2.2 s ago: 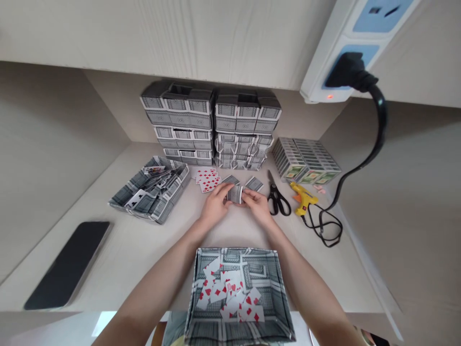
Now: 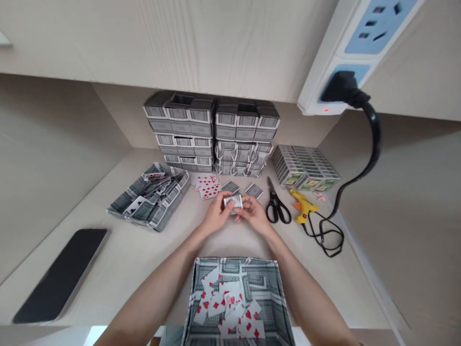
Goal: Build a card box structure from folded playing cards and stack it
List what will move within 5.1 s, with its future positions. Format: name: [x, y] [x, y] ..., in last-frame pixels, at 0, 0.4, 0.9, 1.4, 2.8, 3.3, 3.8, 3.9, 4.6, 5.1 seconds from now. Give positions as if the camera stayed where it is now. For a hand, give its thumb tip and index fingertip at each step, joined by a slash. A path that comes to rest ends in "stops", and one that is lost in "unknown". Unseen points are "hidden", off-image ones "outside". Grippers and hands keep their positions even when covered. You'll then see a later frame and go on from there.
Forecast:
folded grey card square: [233, 202] [232, 209] [233, 212] [232, 209] [232, 209] [234, 207] [236, 209] [235, 209] [236, 212] [235, 214]
left hand: [233, 203]/[233, 196] [230, 199]/[230, 207] [230, 198]/[230, 210] [226, 194]/[226, 206] [230, 199]/[227, 204] [231, 201]/[229, 205] [236, 205]/[233, 205] [235, 204]/[232, 204] [233, 204]/[233, 208] [234, 204]/[233, 209]
right hand: [236, 210]/[241, 204] [231, 220]/[236, 205] [235, 207]/[236, 209] [230, 221]/[232, 200] [229, 223]/[233, 202] [231, 216]/[238, 205] [237, 207]/[240, 206] stops

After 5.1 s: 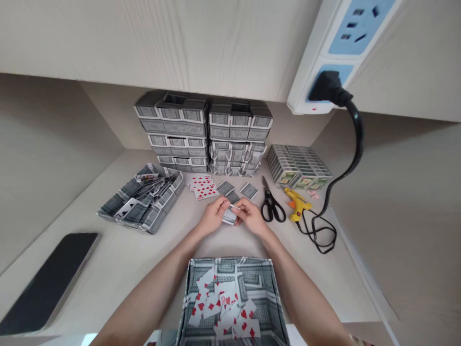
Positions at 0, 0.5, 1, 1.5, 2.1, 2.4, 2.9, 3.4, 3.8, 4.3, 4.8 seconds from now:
folded grey card square: [230, 214] [228, 217] [225, 216] [228, 208] [228, 215] [230, 216] [229, 214] [230, 222] [226, 239] stops
folded grey card square: [225, 188] [225, 188] [225, 188] [225, 188] [225, 188] [225, 188] [225, 188] [221, 196] [219, 202] [222, 204] [222, 204]
folded grey card square: [233, 197] [233, 197] [233, 197] [233, 197] [233, 197] [233, 197] [230, 198] [226, 207] [223, 220] [223, 226] [223, 226]
ten of diamonds card with grey back: [249, 191] [249, 191] [249, 191] [249, 191] [249, 191] [249, 191] [248, 191] [243, 195] [239, 204] stops
red number playing card: [205, 187] [205, 187] [205, 187] [205, 187] [205, 187] [205, 187] [205, 187] [203, 187] [202, 183] [207, 195] [208, 197]
left hand: [229, 204]/[228, 209] [229, 203]/[227, 211] [225, 196]/[226, 213] [225, 197]/[223, 208] [226, 198]/[225, 210] [227, 200]/[225, 214] [211, 198]/[214, 187] [208, 199]/[209, 186] [209, 199]/[209, 193] [215, 202]/[207, 188] [216, 187]/[208, 179]
right hand: [233, 209]/[236, 210] [231, 211]/[234, 212] [230, 211]/[232, 212] [233, 207]/[233, 204] [230, 210]/[233, 210] [233, 207]/[233, 212] [236, 203]/[236, 192] [228, 212]/[224, 204] [230, 212]/[225, 209] [243, 200]/[237, 203] [243, 198]/[237, 201]

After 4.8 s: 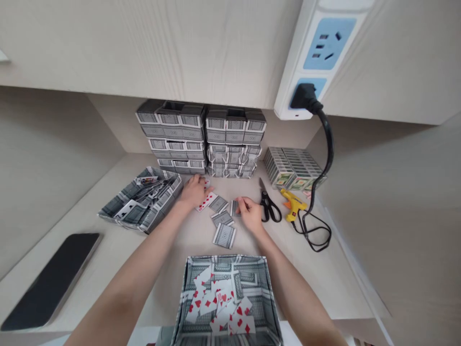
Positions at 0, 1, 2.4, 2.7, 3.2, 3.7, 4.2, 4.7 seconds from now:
ten of diamonds card with grey back: [236, 207] [234, 209] [228, 201] [224, 203] [223, 209] [222, 214] [223, 208] [224, 207]
red number playing card: [206, 199] [204, 206] [190, 218] [217, 204] [222, 207] [224, 211] [223, 207] [224, 207]
red hearts playing card: hidden [199, 204] [184, 211] stops
joker playing card: [200, 184] [193, 193] stops
left hand: [213, 189]/[206, 182] [207, 214]/[204, 194] [187, 222]/[188, 217] [220, 209]/[215, 205] [219, 206]/[218, 204] [218, 207]/[217, 200] [219, 206]/[216, 214] [218, 206]/[219, 212]
right hand: [239, 199]/[234, 203] [239, 201]/[234, 205] [233, 204]/[234, 206] [234, 204]/[230, 203] [228, 210]/[231, 213] [230, 208]/[231, 209] [230, 207]/[232, 213] [229, 207]/[232, 213]

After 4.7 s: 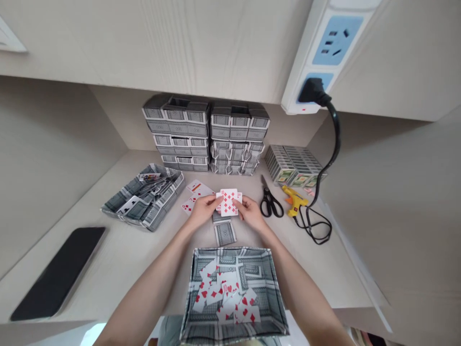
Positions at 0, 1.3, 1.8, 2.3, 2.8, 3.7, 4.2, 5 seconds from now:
red number playing card: [230, 201] [229, 203] [230, 203] [231, 204] [232, 205] stops
left hand: [223, 201]/[223, 208] [222, 203]/[221, 207] [221, 202]/[221, 210] [222, 204]/[223, 212] [225, 206]/[224, 214] [226, 206]/[225, 214] [225, 205]/[219, 215] [223, 201]/[217, 217]
right hand: [234, 202]/[237, 208] [233, 203]/[236, 208] [233, 204]/[236, 208] [235, 203]/[238, 209] [234, 206]/[236, 212] [232, 211]/[232, 210] stops

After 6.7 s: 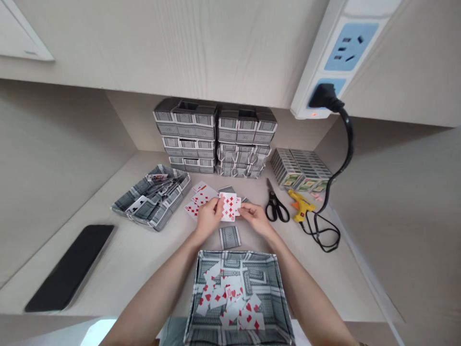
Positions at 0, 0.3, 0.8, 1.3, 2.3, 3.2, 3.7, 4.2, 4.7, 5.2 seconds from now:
ten of diamonds card with grey back: [228, 207] [230, 207] [235, 207] [237, 210] [234, 205] [233, 202] [236, 208] [236, 209] [232, 208] [231, 207]
left hand: [223, 202]/[221, 212] [226, 205]/[225, 212] [232, 211]/[226, 220] [234, 215]/[228, 223] [229, 210]/[225, 219] [228, 203]/[222, 214] [234, 207]/[227, 218] [233, 209]/[230, 217] [228, 201]/[229, 203] [225, 201]/[227, 196]
right hand: [239, 210]/[234, 211] [238, 209]/[237, 212] [243, 207]/[240, 201] [243, 209]/[241, 207] [246, 203]/[242, 201] [250, 198]/[240, 198] [245, 200]/[234, 207] [244, 204]/[241, 202] [241, 203]/[238, 207] [239, 202]/[235, 198]

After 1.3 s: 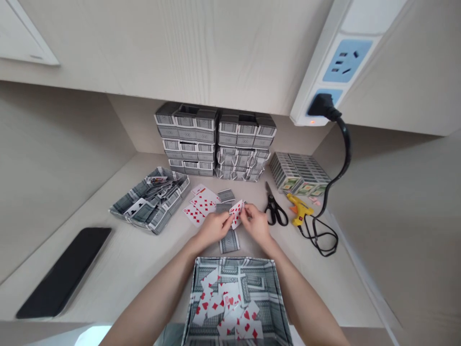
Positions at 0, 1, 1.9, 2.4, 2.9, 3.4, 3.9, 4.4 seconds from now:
left hand: [233, 218]/[227, 227] [229, 213]/[224, 222] [228, 207]/[221, 217] [234, 211]/[226, 222] [232, 212]/[229, 221] [227, 205]/[228, 207] [224, 204]/[226, 199] [225, 203]/[225, 195]
right hand: [242, 212]/[240, 211] [245, 207]/[241, 204] [249, 202]/[239, 202] [245, 203]/[233, 210] [243, 208]/[240, 206] [240, 206]/[237, 211] [238, 205]/[234, 201] [237, 206]/[235, 198]

